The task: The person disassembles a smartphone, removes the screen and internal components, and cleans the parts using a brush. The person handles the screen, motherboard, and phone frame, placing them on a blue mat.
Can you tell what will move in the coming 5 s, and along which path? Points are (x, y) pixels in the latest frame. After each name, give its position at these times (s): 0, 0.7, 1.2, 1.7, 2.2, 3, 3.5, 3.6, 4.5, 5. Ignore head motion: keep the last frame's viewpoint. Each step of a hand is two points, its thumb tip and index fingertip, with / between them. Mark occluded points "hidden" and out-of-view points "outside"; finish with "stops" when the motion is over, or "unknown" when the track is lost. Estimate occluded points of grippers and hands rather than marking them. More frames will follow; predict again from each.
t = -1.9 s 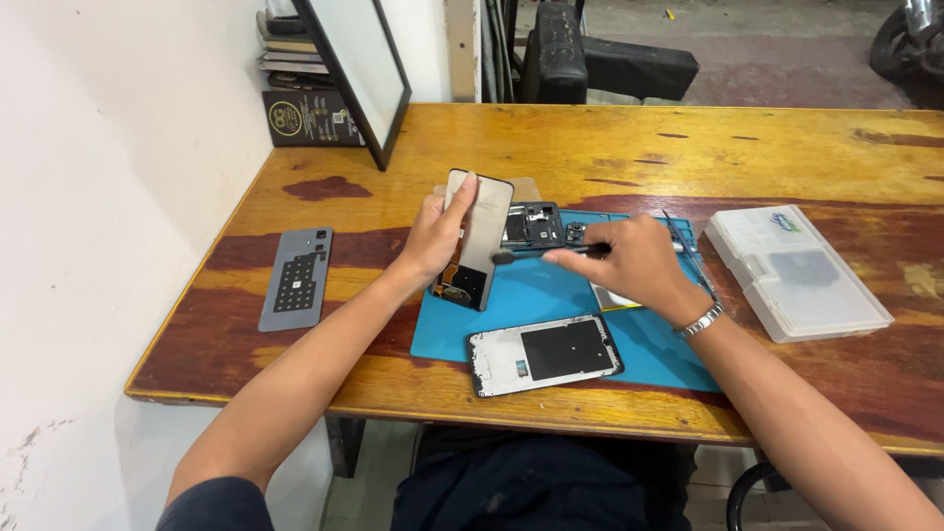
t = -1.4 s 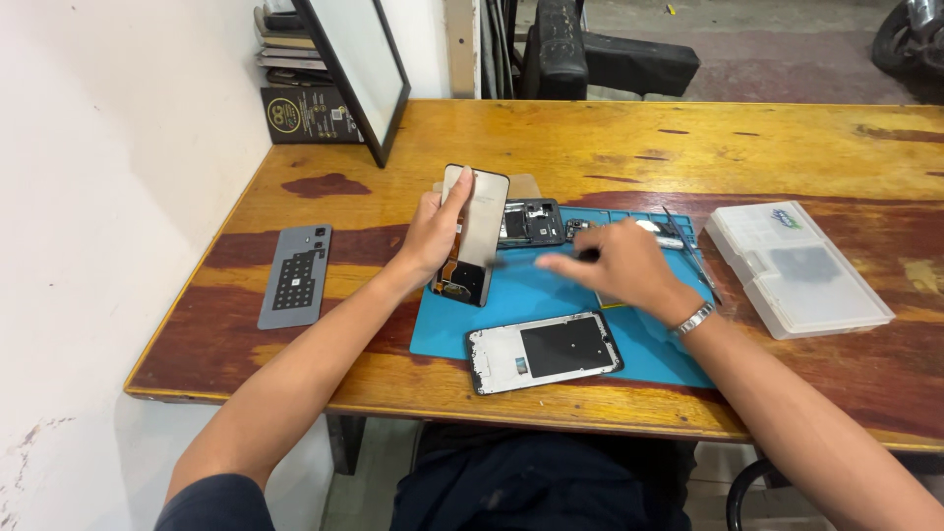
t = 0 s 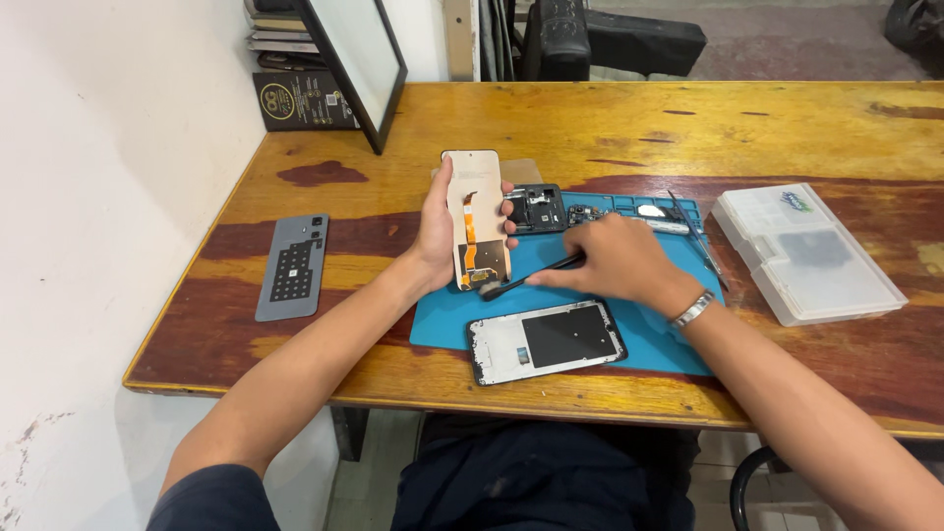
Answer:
phone display panel with orange flex cable: (478, 218) (472, 211) (475, 211) (486, 215) (487, 211) (490, 225) (496, 227) (491, 230) (496, 236) (485, 234)
black cleaning brush: (543, 273) (551, 268) (543, 267) (530, 275) (528, 276) (547, 243) (566, 221) (549, 258) (563, 234) (563, 229)
left hand: (445, 156)/(510, 188) (429, 147)/(507, 181) (435, 143)/(510, 185) (450, 148)/(522, 189) (453, 149)/(522, 184) (481, 173)/(492, 214) (494, 178)/(508, 211) (489, 167)/(496, 211) (501, 187)/(512, 217) (489, 177)/(493, 223)
right hand: (535, 287)/(586, 270) (541, 285)/(594, 267) (535, 283)/(587, 262) (523, 290)/(573, 268) (518, 293)/(570, 275) (540, 252)/(591, 255) (557, 228)/(597, 243) (540, 268)/(588, 274) (550, 249)/(584, 257) (551, 240)/(594, 257)

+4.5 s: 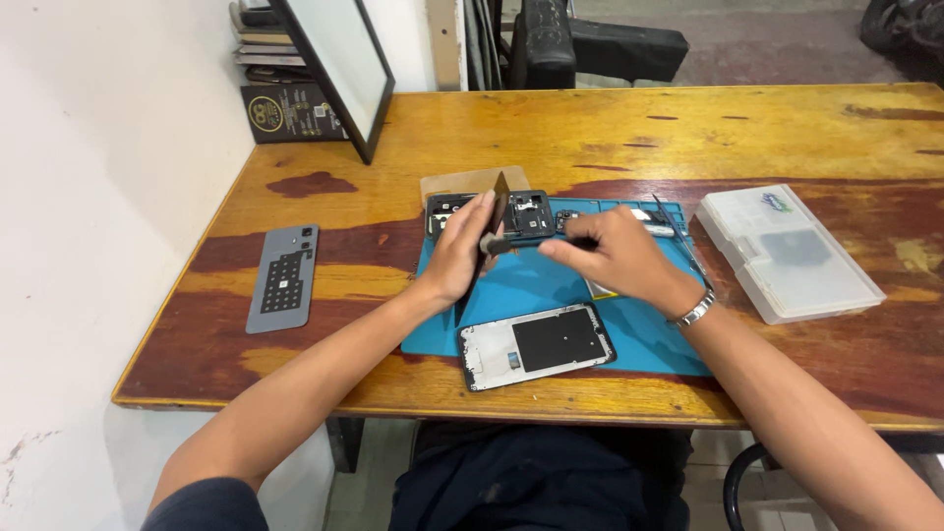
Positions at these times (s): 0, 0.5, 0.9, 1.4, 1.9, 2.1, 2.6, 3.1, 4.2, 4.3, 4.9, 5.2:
black cleaning brush: (550, 240) (550, 236) (549, 253) (551, 227) (534, 260) (553, 227) (553, 220) (558, 217) (553, 222) (532, 267) (529, 263) (559, 212)
left hand: (487, 197)/(500, 225) (475, 187)/(481, 232) (472, 185)/(479, 226) (476, 195)/(486, 231) (476, 187)/(477, 228) (481, 192)/(489, 226) (484, 186)/(481, 234) (488, 187)/(487, 233) (484, 187)/(491, 223) (482, 182)/(480, 228) (481, 184)/(483, 236) (486, 179)/(494, 227)
right hand: (537, 256)/(572, 263) (539, 247)/(582, 262) (545, 258)/(584, 265) (543, 234)/(578, 250) (528, 262)/(568, 263) (543, 235)/(584, 256) (542, 233)/(579, 251) (550, 224)/(591, 241) (540, 238)/(586, 251) (522, 277)/(562, 273) (526, 269)/(565, 267) (552, 222)/(583, 229)

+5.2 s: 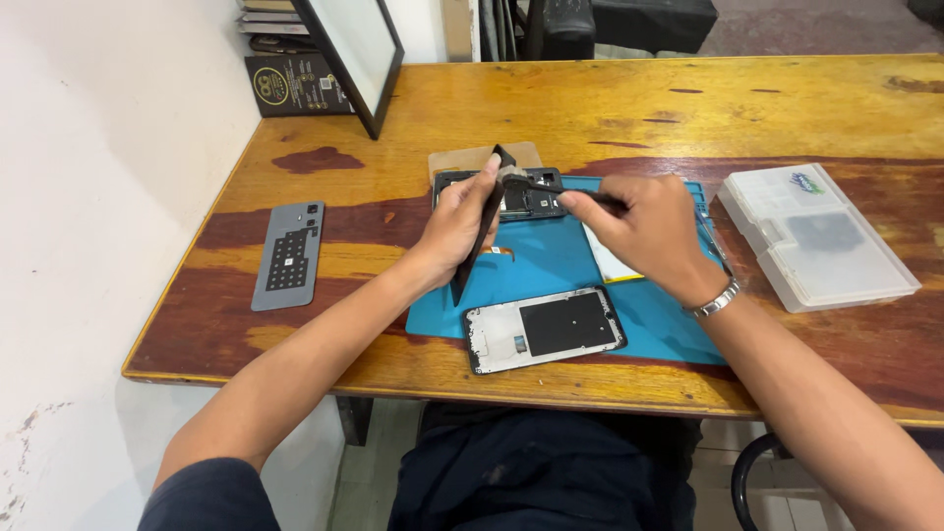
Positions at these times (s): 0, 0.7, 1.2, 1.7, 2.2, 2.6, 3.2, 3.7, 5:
phone display panel with orange flex cable: (484, 221) (481, 220) (479, 221) (480, 219) (477, 211) (490, 186) (507, 206) (496, 203) (511, 205)
black cleaning brush: (569, 193) (531, 255) (530, 248) (528, 247) (527, 265) (569, 187) (562, 176) (548, 213) (548, 238)
left hand: (493, 158)/(501, 208) (491, 158)/(507, 203) (486, 157)/(516, 185) (486, 160)/(509, 193) (474, 150)/(503, 175) (462, 149)/(489, 169) (470, 155)/(508, 151) (442, 147)/(491, 117) (475, 161)/(545, 175)
right hand: (561, 204)/(594, 212) (527, 261)/(571, 260) (528, 258)/(565, 257) (524, 257)/(572, 263) (526, 271)/(579, 276) (572, 196)/(604, 220) (560, 189)/(595, 217) (555, 218)/(598, 249) (556, 243)/(592, 239)

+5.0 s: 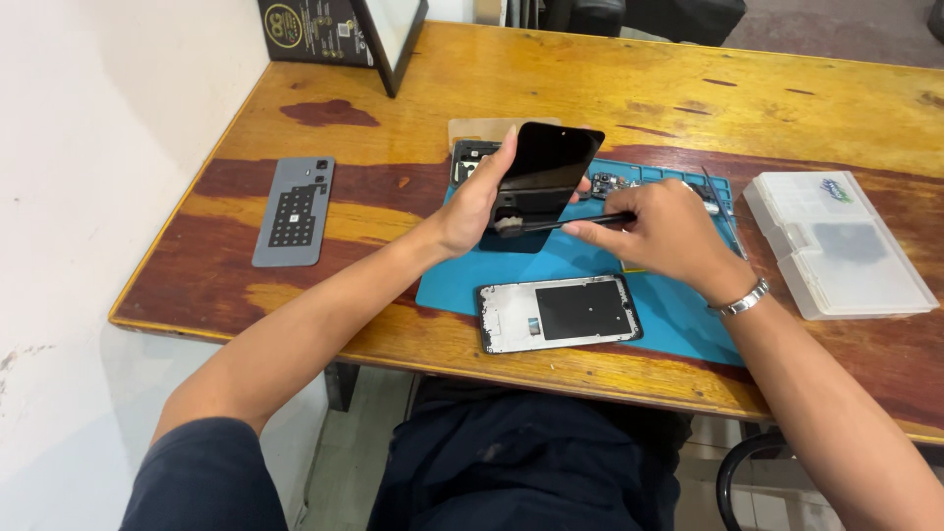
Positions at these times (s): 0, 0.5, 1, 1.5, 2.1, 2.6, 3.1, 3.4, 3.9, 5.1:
phone display panel with orange flex cable: (540, 184) (539, 198) (536, 201) (518, 184) (518, 178) (531, 178) (534, 182) (531, 172) (532, 166) (383, 163)
black cleaning brush: (571, 223) (595, 210) (629, 194) (616, 162) (578, 224) (563, 229) (564, 204) (572, 225) (578, 226) (591, 196)
left hand: (509, 133)/(578, 156) (530, 157)/(582, 193) (532, 161)/(580, 201) (513, 142)/(571, 185) (493, 124)/(559, 161) (506, 132)/(566, 164) (507, 135)/(566, 178) (497, 120)/(557, 143) (488, 109)/(553, 143) (424, 134)/(372, 151)
right hand: (579, 229)/(617, 229) (587, 219)/(622, 217) (599, 202)/(631, 210) (606, 173)/(637, 203) (587, 226)/(633, 239) (571, 233)/(614, 234) (575, 212)/(617, 223) (572, 234)/(618, 231) (574, 236)/(630, 228) (594, 205)/(630, 220)

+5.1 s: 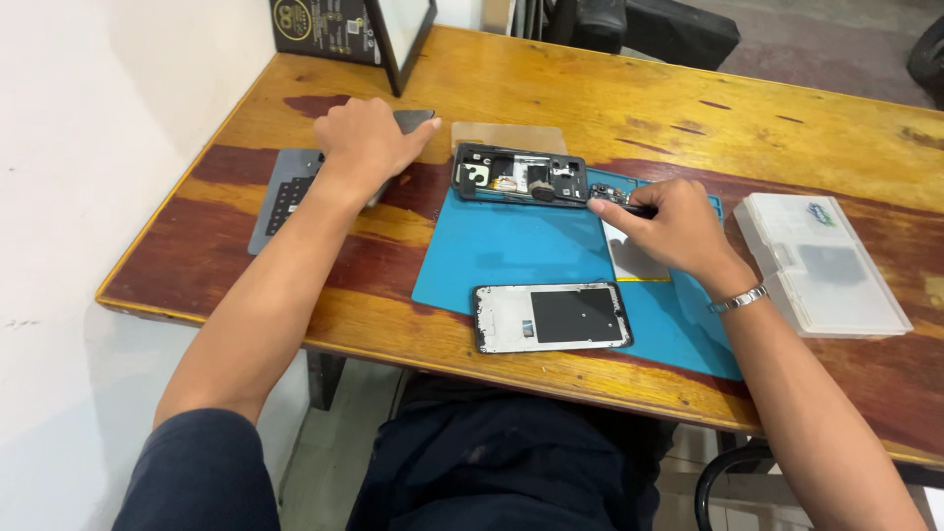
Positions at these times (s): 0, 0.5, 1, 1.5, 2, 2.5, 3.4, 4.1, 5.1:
phone display panel with orange flex cable: (392, 153) (400, 180) stops
black cleaning brush: (594, 202) (595, 200) (613, 190) (638, 147) (595, 188) (584, 186) (574, 194) (603, 185) (594, 180)
black hollow phone frame: (519, 177) (519, 177) (529, 178) (518, 130) (509, 200) (513, 202) (526, 192) (525, 211) (507, 217)
left hand: (435, 128)/(382, 141) (439, 149)/(388, 148) (505, 216)/(494, 129) (486, 107)/(518, 97) (489, 191)/(521, 145) (510, 114)/(572, 160) (510, 121)/(574, 120) (515, 126)/(577, 137) (508, 124)/(567, 163)
right hand: (597, 210)/(630, 228) (599, 209)/(634, 231) (615, 198)/(649, 223) (651, 162)/(659, 187) (600, 194)/(611, 219) (592, 197)/(603, 224) (591, 203)/(612, 232) (618, 195)/(623, 230) (604, 194)/(620, 219)

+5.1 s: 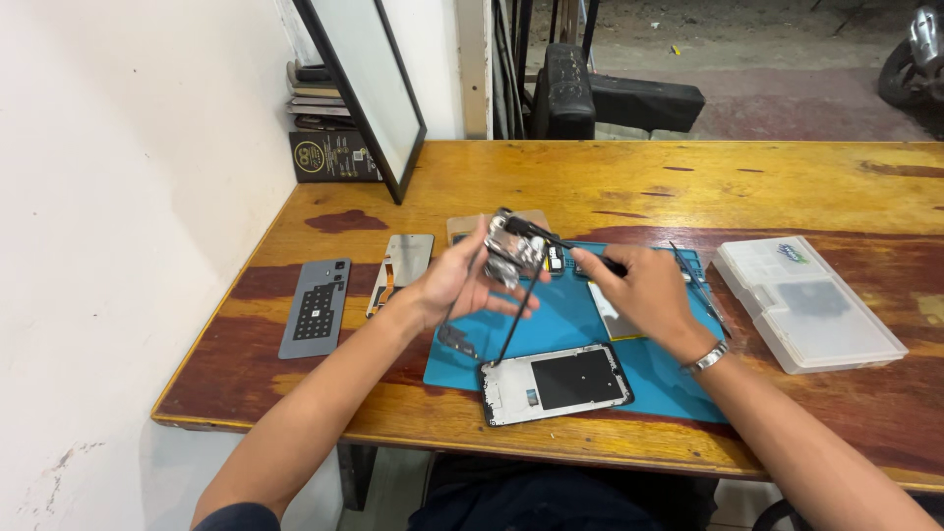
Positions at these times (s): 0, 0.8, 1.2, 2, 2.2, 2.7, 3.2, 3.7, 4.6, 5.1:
black cleaning brush: (565, 245) (577, 238) (575, 235) (569, 248) (571, 249) (560, 261) (556, 265) (553, 266) (529, 303) (527, 307)
black hollow phone frame: (494, 288) (489, 270) (492, 271) (488, 255) (484, 254) (483, 254) (482, 251) (481, 250) (473, 236) (480, 241)
left hand: (480, 212)/(539, 234) (452, 192)/(528, 224) (451, 194)/(534, 229) (466, 202)/(521, 218) (465, 201)/(515, 230) (468, 202)/(518, 225) (465, 201)/(510, 204) (465, 197)/(511, 224) (423, 182)/(494, 176) (432, 193)/(502, 186)
right hand: (575, 256)/(596, 275) (584, 247)/(614, 279) (584, 245)/(616, 277) (577, 259)/(610, 298) (579, 257)/(615, 284) (568, 271)/(601, 291) (565, 271)/(602, 292) (563, 275)/(604, 293) (540, 307)/(588, 320) (539, 311)/(586, 327)

